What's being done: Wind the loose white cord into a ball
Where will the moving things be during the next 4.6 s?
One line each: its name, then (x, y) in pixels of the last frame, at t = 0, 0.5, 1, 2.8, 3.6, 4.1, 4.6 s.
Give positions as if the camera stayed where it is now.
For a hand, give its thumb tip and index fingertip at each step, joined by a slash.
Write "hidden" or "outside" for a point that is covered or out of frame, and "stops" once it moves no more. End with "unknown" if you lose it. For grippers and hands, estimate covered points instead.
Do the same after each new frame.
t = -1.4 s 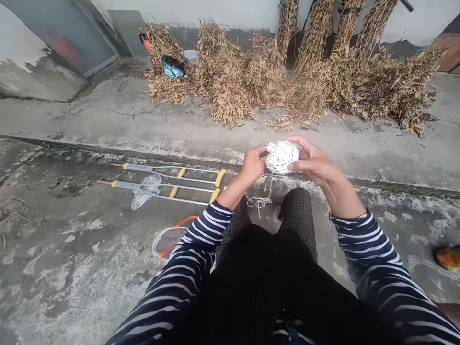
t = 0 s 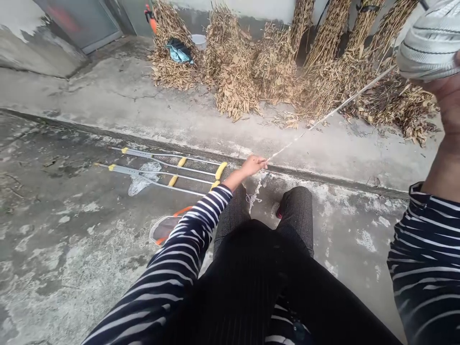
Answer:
ball of white cord: (430, 46) (354, 118) (288, 139) (304, 128) (316, 142) (314, 169) (349, 148)
left hand: (268, 162)/(265, 165) (255, 148)/(258, 146) (285, 137)/(288, 138) (294, 134)/(295, 136) (288, 157)/(288, 162) (281, 161)/(281, 166) (274, 166)/(274, 162)

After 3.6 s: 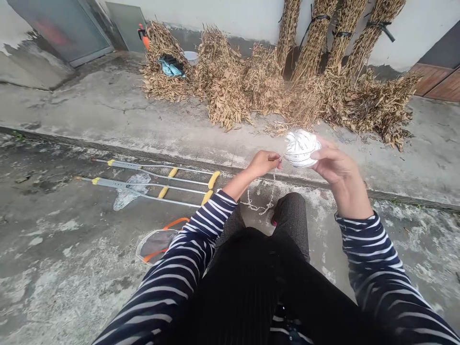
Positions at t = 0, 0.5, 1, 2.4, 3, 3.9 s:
ball of white cord: (303, 149) (303, 174) (334, 154) (308, 133) (306, 123) (309, 123)
left hand: (279, 164)/(279, 169) (273, 168)/(273, 172) (267, 173)/(266, 169) (269, 187)/(268, 194) (268, 173)/(267, 180) (287, 154)/(285, 161)
right hand: (307, 159)/(294, 139) (308, 183)/(303, 159) unknown

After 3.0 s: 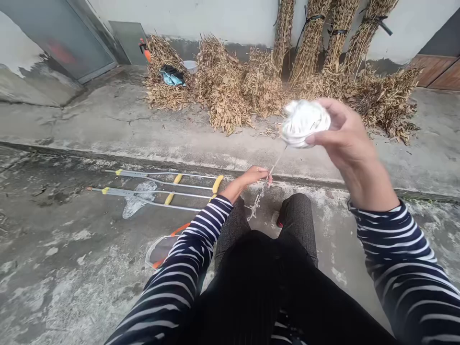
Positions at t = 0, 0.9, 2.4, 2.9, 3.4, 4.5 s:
ball of white cord: (305, 123) (308, 123) (405, 68) (418, 71) (383, 106) (298, 155)
left hand: (270, 175)/(269, 182) (288, 155)/(287, 162) (259, 39)/(270, 49) (278, 70)/(279, 85) unknown

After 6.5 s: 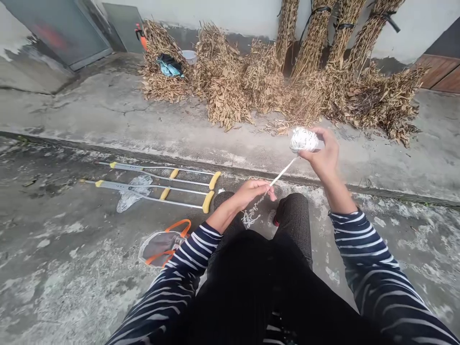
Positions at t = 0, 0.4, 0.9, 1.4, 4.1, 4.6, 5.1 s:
ball of white cord: (305, 141) (282, 170) (280, 180) (291, 183) (394, 132) (328, 165) (371, 130)
left hand: (276, 186)/(275, 195) (269, 157)/(269, 165) (274, 155)/(276, 163) (274, 165)/(274, 167) (232, 145)/(234, 151) (196, 155)/(200, 156) (223, 161)/(223, 158)
right hand: (297, 152)/(306, 134) (282, 181)/(281, 163) (276, 187)/(281, 171) (294, 187)/(289, 174) unknown

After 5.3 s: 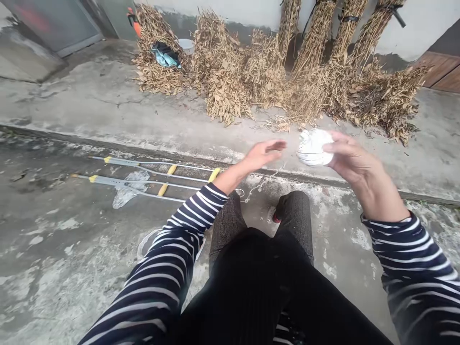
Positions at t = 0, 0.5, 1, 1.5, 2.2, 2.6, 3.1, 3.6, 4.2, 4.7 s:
ball of white cord: (316, 148) (338, 131) (325, 133) (294, 169) (293, 189) (290, 192) (290, 191) (291, 194) (294, 188) (295, 174)
left hand: (282, 156)/(286, 144) (261, 164)/(259, 171) (252, 158)/(254, 151) (283, 161)/(281, 166) (269, 171)/(266, 178) (264, 137)/(261, 150) (276, 178)/(280, 174) (284, 189)/(283, 187) (283, 178)/(275, 186) (286, 166)/(283, 178)
right hand: (317, 149)/(313, 137) (347, 132)/(350, 111) (328, 135)/(331, 112) (301, 173)/(298, 157) (298, 198)/(296, 172) (292, 202)/(288, 183) (293, 194)/(290, 179) (296, 197)/(291, 182) (294, 196)/(290, 182) (295, 182)/(294, 167)

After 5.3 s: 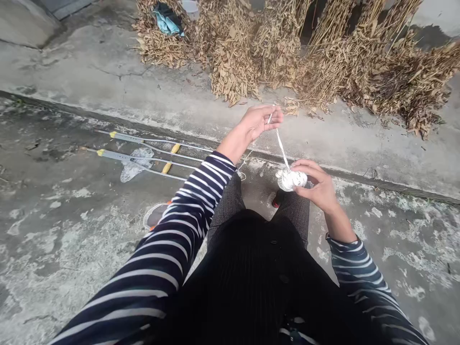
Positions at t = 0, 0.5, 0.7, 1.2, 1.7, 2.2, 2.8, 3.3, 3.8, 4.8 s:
ball of white cord: (292, 179) (294, 176) (300, 167) (320, 162) (362, 144) (314, 152) (308, 151) (315, 142) (320, 143) (332, 135)
left hand: (276, 108)/(278, 111) (270, 146)/(272, 143) (292, 163)/(297, 160) (279, 167)/(279, 170) (256, 151)/(259, 143) (289, 161)/(292, 162) (300, 160)/(304, 150) (291, 160)/(294, 153) (286, 162)/(287, 164) (295, 166)/(298, 152)
right hand: (292, 186)/(289, 172) (296, 182)/(300, 163) (307, 172)/(305, 155) (328, 166)/(330, 146) (359, 140)/(356, 124) (322, 157)/(320, 138) (310, 157)/(317, 144) (318, 149)/(332, 136) (325, 148)/(330, 138) (332, 142)/(344, 128)

